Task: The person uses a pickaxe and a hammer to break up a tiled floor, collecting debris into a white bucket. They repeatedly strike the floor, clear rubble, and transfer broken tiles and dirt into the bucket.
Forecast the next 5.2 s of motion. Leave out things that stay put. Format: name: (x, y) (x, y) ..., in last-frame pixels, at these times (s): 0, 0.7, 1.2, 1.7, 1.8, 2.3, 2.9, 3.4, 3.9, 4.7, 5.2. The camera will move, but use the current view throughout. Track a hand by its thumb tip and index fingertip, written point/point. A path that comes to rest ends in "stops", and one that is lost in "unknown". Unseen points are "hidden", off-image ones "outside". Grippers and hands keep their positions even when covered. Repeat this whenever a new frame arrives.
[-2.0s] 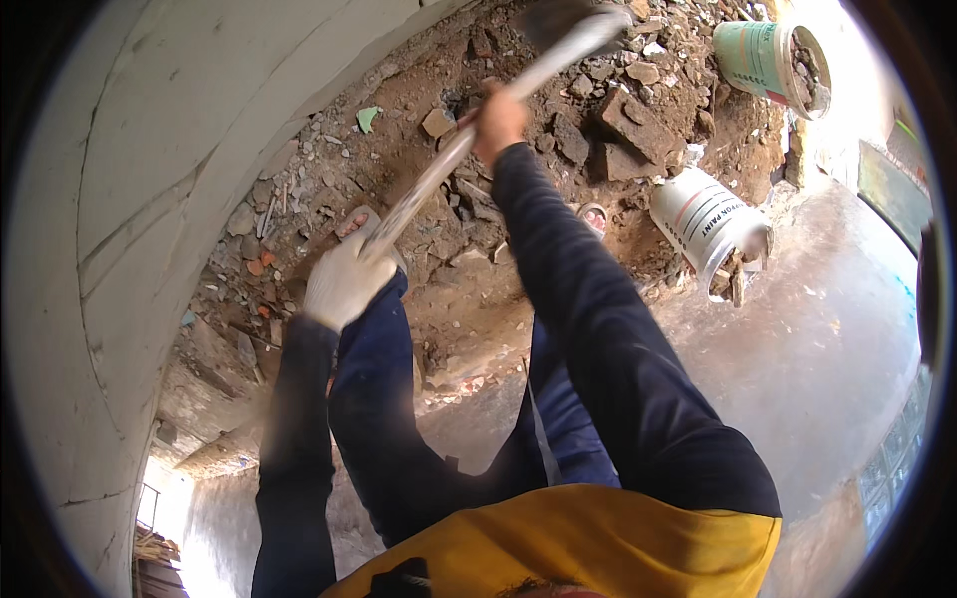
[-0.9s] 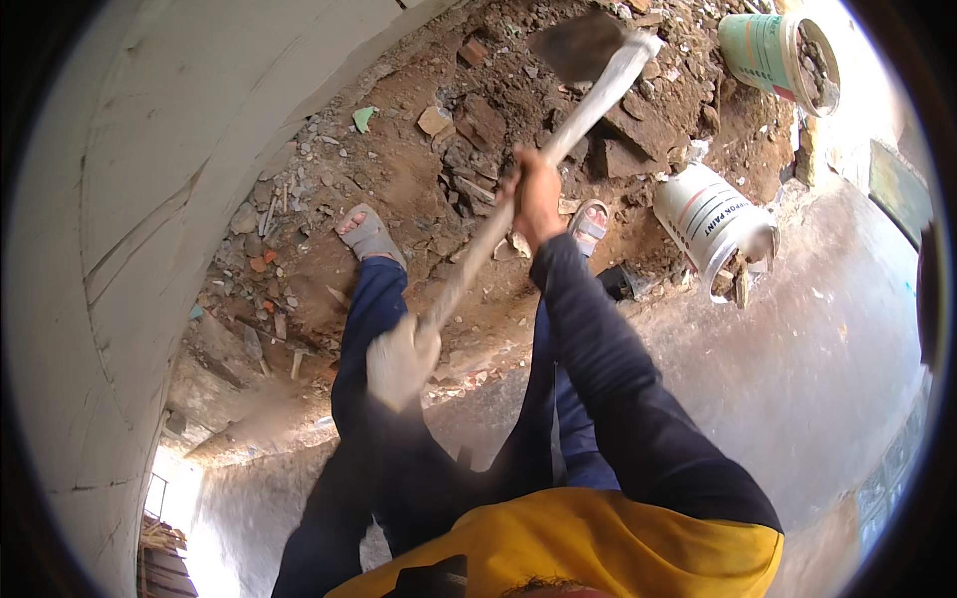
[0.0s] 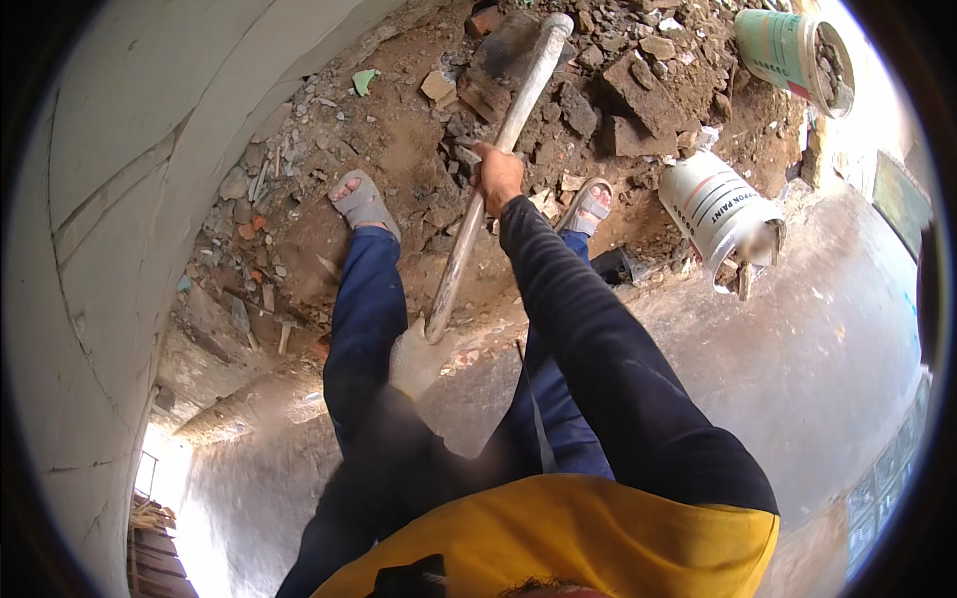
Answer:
long wooden-handled hoe: (508, 135) (483, 132) (563, 151) (515, 162) (539, 216) (488, 177) (477, 142) (520, 123) (511, 221) (674, 192) (488, 148)
left hand: (455, 334)/(436, 336) (453, 340)/(440, 344) (487, 372)/(466, 374) (481, 398)/(464, 391) (497, 435)/(480, 430) (464, 400)/(450, 397) (437, 365)/(418, 368) (403, 343)/(385, 342) (437, 445)/(415, 444) (596, 390)/(580, 386) (541, 289)/(541, 295)
right hand: (485, 142)/(487, 153) (465, 137)/(470, 148) (517, 158)/(524, 177) (485, 190)/(491, 204) (504, 226)/(507, 239) (462, 196)/(463, 205) (454, 151)/(457, 160) (479, 129)/(479, 141) (474, 216)/(475, 231) (633, 248)/(637, 234) (469, 171)/(482, 173)

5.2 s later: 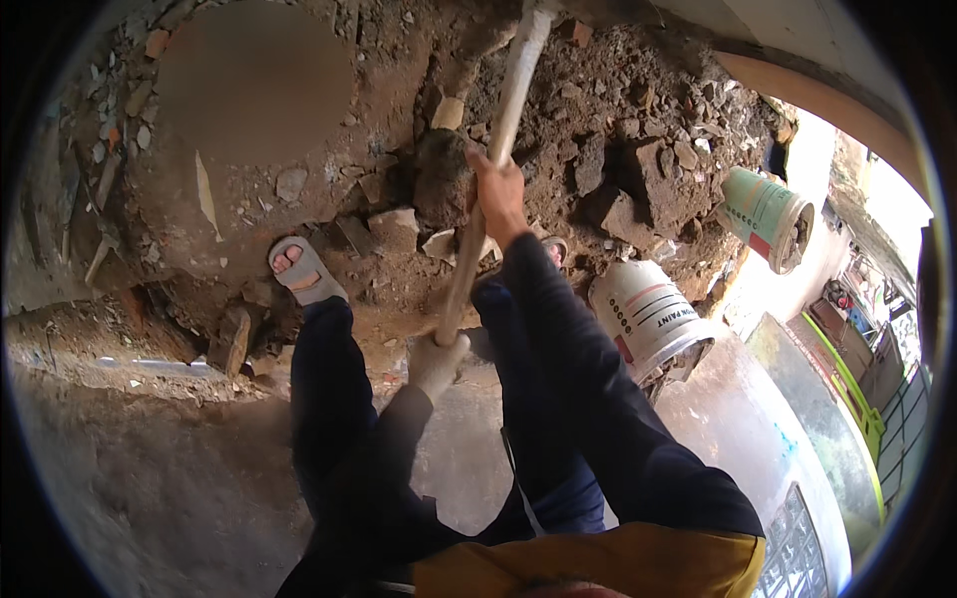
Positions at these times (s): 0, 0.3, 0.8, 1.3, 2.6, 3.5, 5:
long wooden-handled hoe: (502, 141) (571, 131) (519, 129) (498, 133) (624, 168) (603, 157) (618, 136)
left hand: (463, 340)/(455, 346) (465, 319)/(453, 326) (494, 346)/(484, 352) (497, 356)/(485, 361) (393, 282)/(366, 278) (416, 354)/(378, 342) (449, 423)/(400, 409)
right hand: (470, 152)/(478, 164) (538, 137)/(508, 168) (515, 144)/(489, 186) (506, 149)/(486, 191) (574, 146)/(570, 152) (551, 149)/(549, 160) (558, 133)/(544, 151)

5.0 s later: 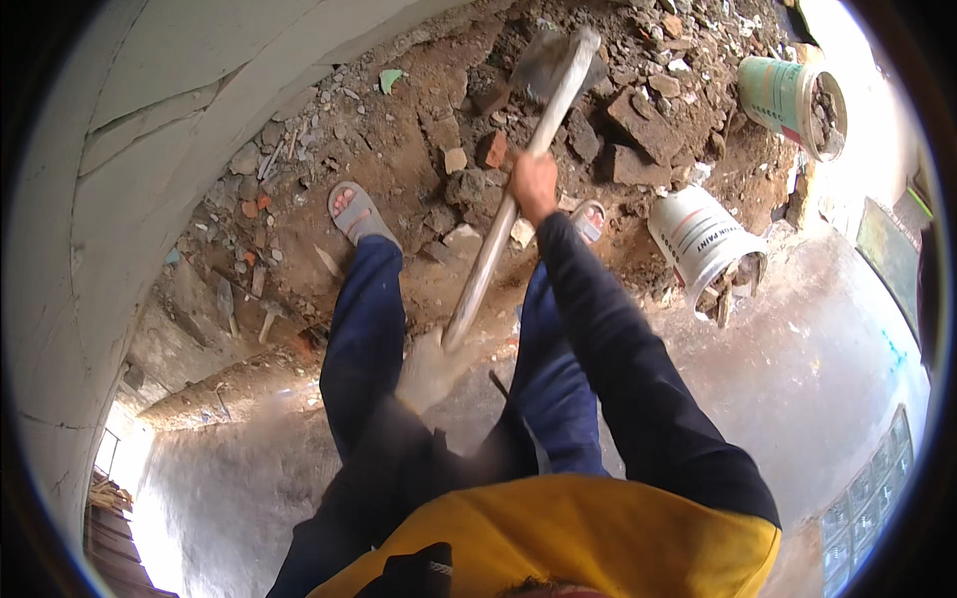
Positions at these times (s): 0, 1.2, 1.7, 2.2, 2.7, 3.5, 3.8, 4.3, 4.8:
long wooden-handled hoe: (540, 142) (537, 167) (516, 134) (518, 101) (527, 180) (529, 141) (478, 160) (467, 128) (530, 209)
left hand: (468, 354)/(451, 352) (409, 392)/(388, 388) (442, 355)/(420, 353) (386, 292)/(369, 293) (430, 388)/(415, 386) (398, 353)/(382, 351) (413, 390)/(396, 389) (382, 336)/(365, 335) (445, 416)/(431, 417)
right hand: (508, 156)/(510, 167) (500, 176)/(496, 180) (482, 151)/(483, 158) (486, 106)/(478, 116) (490, 189)/(489, 199) (491, 144)/(483, 153) (447, 177)/(450, 184) (447, 133)/(447, 141) (498, 216)/(498, 224)

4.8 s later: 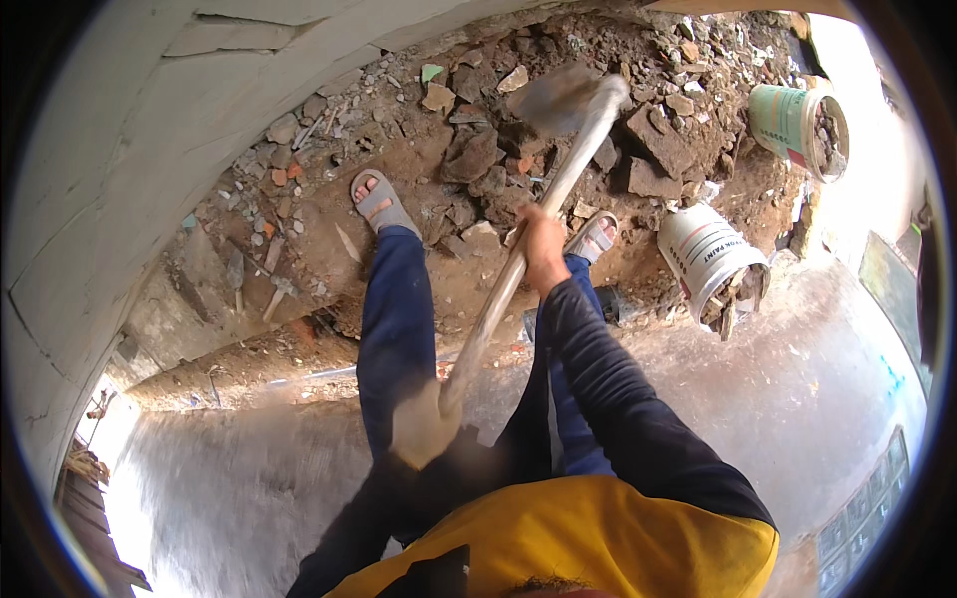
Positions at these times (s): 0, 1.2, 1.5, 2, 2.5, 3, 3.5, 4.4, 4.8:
long wooden-handled hoe: (555, 196) (524, 180) (557, 187) (465, 205) (511, 143) (546, 202) (513, 203) (564, 226) (540, 197)
left hand: (455, 392)/(440, 392) (475, 392)/(459, 390) (481, 390)/(465, 384) (495, 427)/(487, 431) (477, 334)/(465, 330) (514, 404)/(500, 400) (480, 385)/(469, 381) (517, 383)/(510, 381) (541, 373)/(533, 370)
right hand: (523, 203)/(522, 212) (499, 197)/(500, 211) (526, 197)/(526, 208) (449, 232)/(467, 228) (495, 154)/(498, 164) (515, 219)/(519, 232) (487, 219)/(491, 231) (533, 237)/(539, 250) (520, 214)/(524, 229)

